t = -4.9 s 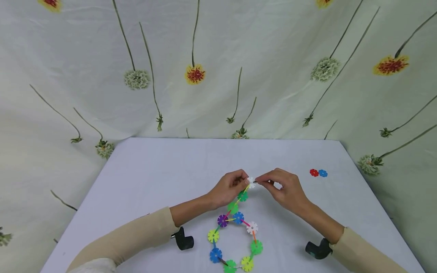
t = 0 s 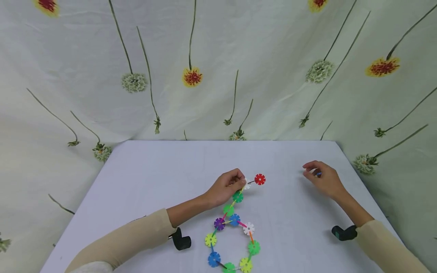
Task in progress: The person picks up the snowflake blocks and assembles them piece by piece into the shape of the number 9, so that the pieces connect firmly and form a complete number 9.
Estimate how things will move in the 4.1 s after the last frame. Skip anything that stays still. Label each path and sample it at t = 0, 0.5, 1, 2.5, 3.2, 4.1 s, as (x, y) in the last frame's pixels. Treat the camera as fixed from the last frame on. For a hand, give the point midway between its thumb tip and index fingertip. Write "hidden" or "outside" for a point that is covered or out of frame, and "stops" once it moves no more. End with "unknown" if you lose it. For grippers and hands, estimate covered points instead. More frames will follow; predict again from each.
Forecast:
blue snowflake block: (319, 174) (320, 172) (318, 172) (269, 178) (267, 179) (265, 179)
right hand: (295, 170) (310, 173) (308, 172) (262, 178) (259, 180) (258, 179)

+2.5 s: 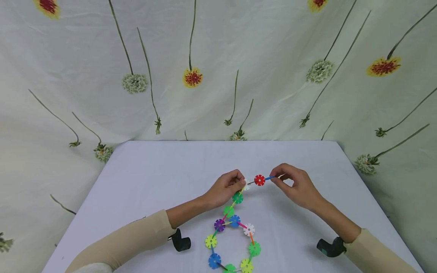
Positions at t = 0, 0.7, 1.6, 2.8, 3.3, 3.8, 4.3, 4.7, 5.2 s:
multicolored snowflake block assembly: (234, 227) (234, 229) (235, 230) (238, 231) (237, 219) (228, 211) (228, 207) (230, 202) (242, 183)
red snowflake block: (259, 180) (259, 181) (259, 181) (265, 182) (275, 181) (272, 191) (268, 205) (268, 206) (262, 203)
blue snowflake block: (270, 178) (267, 179) (265, 179) (273, 181) (284, 184) (276, 207) (273, 209) (271, 211) (269, 208)
left hand: (237, 184) (237, 184) (238, 185) (215, 220) (217, 207) (214, 192) (217, 189) (223, 184) (208, 162)
right hand: (262, 178) (259, 180) (259, 179) (248, 188) (256, 184) (253, 194) (238, 188) (232, 195) (245, 179)

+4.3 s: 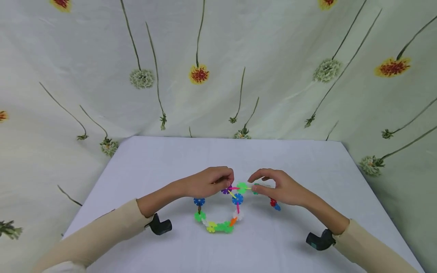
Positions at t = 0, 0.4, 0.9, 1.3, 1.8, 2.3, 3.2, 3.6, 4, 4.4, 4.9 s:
multicolored snowflake block assembly: (232, 203) (234, 199) (246, 180) (248, 174) (241, 167) (237, 178) stops
red snowflake block: (273, 202) (273, 204) (267, 200) (267, 200) (267, 200) (267, 200) (267, 200) (273, 199) (263, 198) (250, 196) (240, 208)
blue snowflake block: (277, 207) (275, 209) (273, 206) (273, 206) (273, 206) (273, 206) (273, 206) (279, 208) (266, 207) (245, 201) (233, 209)
left hand: (221, 185) (228, 181) (213, 159) (211, 176) (206, 163) (207, 163) (206, 165) (205, 173) (218, 191) (228, 210) (228, 211)
right hand: (242, 186) (236, 192) (249, 177) (251, 172) (243, 170) (240, 182) (260, 186) (264, 199) (256, 199) (244, 201) (236, 211)

